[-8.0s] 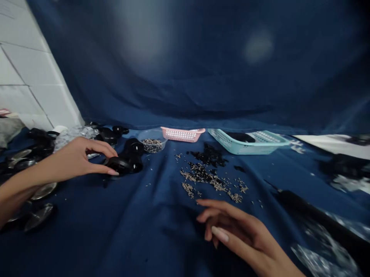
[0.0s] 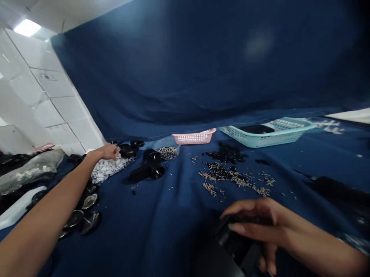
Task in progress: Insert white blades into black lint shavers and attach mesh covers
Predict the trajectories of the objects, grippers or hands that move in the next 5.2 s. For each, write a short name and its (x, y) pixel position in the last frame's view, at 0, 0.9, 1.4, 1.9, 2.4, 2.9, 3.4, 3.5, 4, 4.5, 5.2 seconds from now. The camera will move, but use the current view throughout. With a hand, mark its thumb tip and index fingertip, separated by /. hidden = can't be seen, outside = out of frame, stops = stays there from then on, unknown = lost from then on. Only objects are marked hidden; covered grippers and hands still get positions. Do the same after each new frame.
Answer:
black lint shaver: (227, 250) (205, 213) (205, 213) (203, 213) (203, 221) (206, 233) (199, 228) (199, 230) (200, 234) (200, 234) (203, 232)
white shaver blade: hidden (186, 163) (231, 207) (246, 183) (241, 190) (234, 209) (229, 212) stops
left hand: (120, 157)/(119, 154) (185, 165)/(181, 163) (223, 208)/(233, 215) (197, 200)/(197, 175) (204, 218)/(204, 186) (209, 238)/(218, 199) (207, 191)/(210, 186) (204, 187)/(209, 186) (200, 187)/(209, 191) (200, 186)/(210, 189) unknown
right hand: (224, 217)/(218, 215) (224, 234)/(210, 212) (233, 231)/(219, 187) (249, 193)/(236, 168) (243, 204)/(233, 176) (233, 231)/(221, 195) (228, 232)/(217, 199) (228, 232)/(217, 195) (226, 232)/(215, 198) (227, 232)/(219, 201) (223, 226)/(234, 218)

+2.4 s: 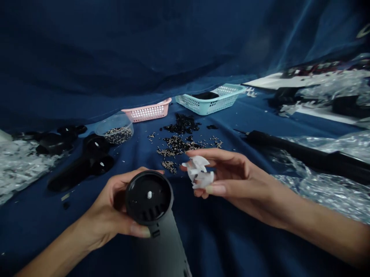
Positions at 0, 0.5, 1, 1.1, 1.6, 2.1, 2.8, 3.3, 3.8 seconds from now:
black lint shaver: (157, 229) (161, 246) (152, 243) (152, 244) (156, 245) (156, 246) (157, 246) (159, 247) (160, 248)
white shaver blade: (199, 172) (193, 204) (187, 209) (186, 208) (184, 212) (182, 210) (185, 213) (180, 209) (183, 216)
left hand: (154, 232)/(158, 174) (165, 257)/(175, 186) (156, 187)/(166, 170) (153, 180)/(165, 170) (150, 180)/(166, 175) (150, 178)/(166, 174) unknown
right hand: (203, 191)/(188, 154) (194, 238)/(175, 187) (188, 239)/(171, 194) (188, 235)/(170, 190) (186, 235)/(169, 193) (187, 238)/(174, 195) (180, 242)/(193, 214) (170, 231)/(174, 197) (178, 246)/(172, 196)

